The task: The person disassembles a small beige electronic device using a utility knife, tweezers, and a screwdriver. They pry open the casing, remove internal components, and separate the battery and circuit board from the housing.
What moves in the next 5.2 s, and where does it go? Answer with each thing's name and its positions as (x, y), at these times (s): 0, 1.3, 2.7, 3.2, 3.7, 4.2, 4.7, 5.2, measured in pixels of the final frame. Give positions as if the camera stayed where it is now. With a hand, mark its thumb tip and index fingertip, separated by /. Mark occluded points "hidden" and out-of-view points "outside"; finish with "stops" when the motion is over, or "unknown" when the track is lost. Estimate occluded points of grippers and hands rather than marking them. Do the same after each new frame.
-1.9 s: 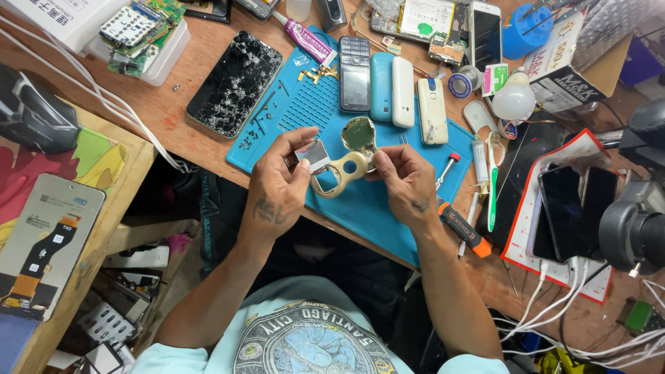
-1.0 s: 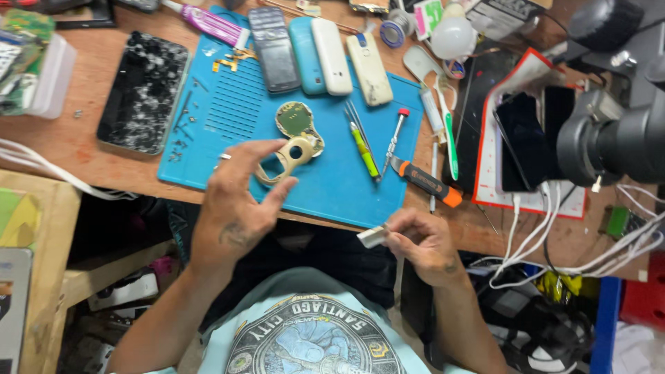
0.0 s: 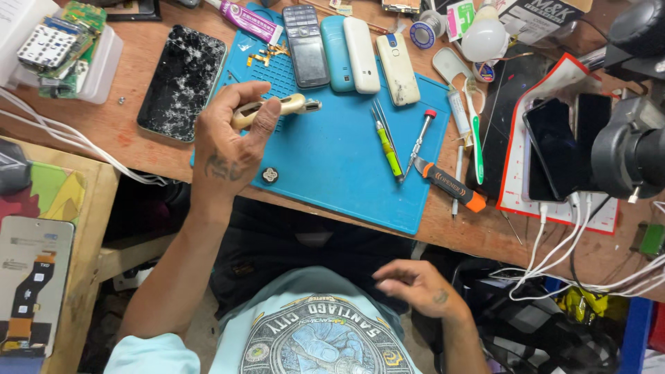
small beige flip device with circuit board: (281, 106) (319, 141) (373, 197) (371, 192) (373, 189) (374, 194) (377, 179) (357, 171)
left hand: (281, 102)/(268, 89) (273, 132)/(313, 135) (345, 224)/(340, 176) (346, 203)/(333, 164) (345, 195)/(342, 166) (341, 189)/(344, 169) (339, 181)/(351, 174) (348, 194)/(358, 186)
right hand: (384, 281)/(377, 271) (459, 230)/(464, 222) (390, 214)/(377, 164) (374, 211)/(391, 164) (371, 207)/(391, 164) (348, 206)/(383, 170) (360, 195)/(383, 144) (372, 165)/(365, 147)

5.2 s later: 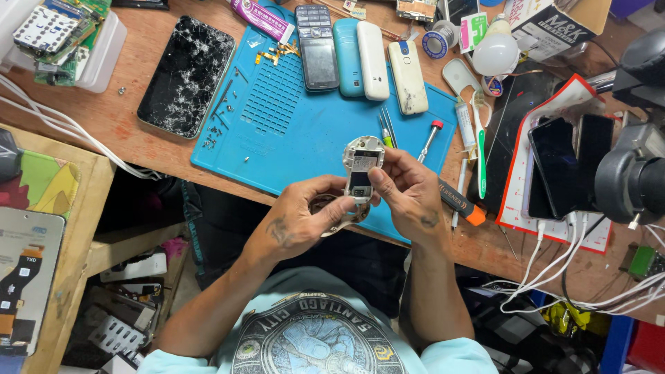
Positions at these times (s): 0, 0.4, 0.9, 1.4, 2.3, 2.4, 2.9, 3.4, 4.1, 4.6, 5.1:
small beige flip device with circuit board: (359, 177) (338, 164) (330, 154) (330, 152) (314, 148) (303, 144) (316, 146) (314, 135) stops
lime green screwdriver: (388, 139) (388, 139) (388, 139) (388, 139) (388, 139) (388, 139) (390, 154) (392, 168) (353, 165) (341, 167) (340, 163)
silver screwdriver with red cap: (429, 140) (429, 140) (430, 136) (378, 184) (410, 137) (374, 146) (380, 138) (390, 126) stops
left hand: (349, 200)/(359, 192) (337, 191)/(338, 183) (326, 180)/(327, 168) (327, 182)/(328, 169) (320, 175)/(319, 164) (314, 171)/(312, 160) (320, 173)/(317, 160) (320, 165)/(317, 153) stops
right hand: (375, 172)/(368, 153) (398, 160)/(411, 138) (423, 142)/(457, 104) (382, 185)/(414, 169) (406, 154)/(421, 113) (380, 159)/(382, 119) (340, 126)/(336, 107) (371, 167)/(433, 148) (337, 168)/(373, 150) (338, 188)/(356, 167) (346, 174)/(351, 158)

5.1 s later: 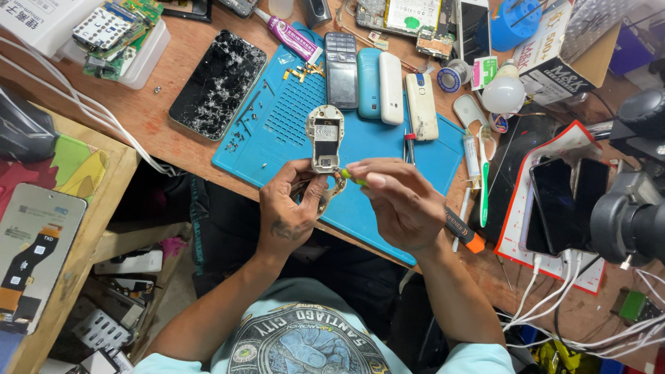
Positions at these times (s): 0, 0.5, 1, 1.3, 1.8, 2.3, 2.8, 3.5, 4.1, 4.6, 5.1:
small beige flip device with circuit board: (325, 150) (328, 151) (329, 152) (329, 152) (333, 154) (346, 162) (343, 174) (325, 157) (325, 154) (319, 151) (316, 152)
lime green screwdriver: (355, 177) (362, 180) (374, 172) (380, 173) (372, 160) (376, 137) (376, 137) (374, 139) (396, 195) (384, 190) (372, 184)
left hand: (327, 175)/(327, 166) (327, 176)/(326, 164) (327, 179)/(325, 167) (329, 180)/(326, 168) (330, 180)/(329, 171) (337, 191)/(340, 183) (338, 200)/(342, 193) (324, 185)/(332, 178) (326, 182)/(332, 171) (324, 179)/(328, 169) (319, 177)/(326, 169)
right hand: (356, 188)/(365, 173) (355, 197)/(370, 177) (367, 184)/(386, 149) (381, 181)/(409, 153) (367, 153)/(375, 125) (357, 161)/(347, 138) (351, 172)/(344, 141) (376, 154)/(384, 135) (375, 190)/(419, 169) (362, 182)/(395, 178) (354, 198)/(385, 176)

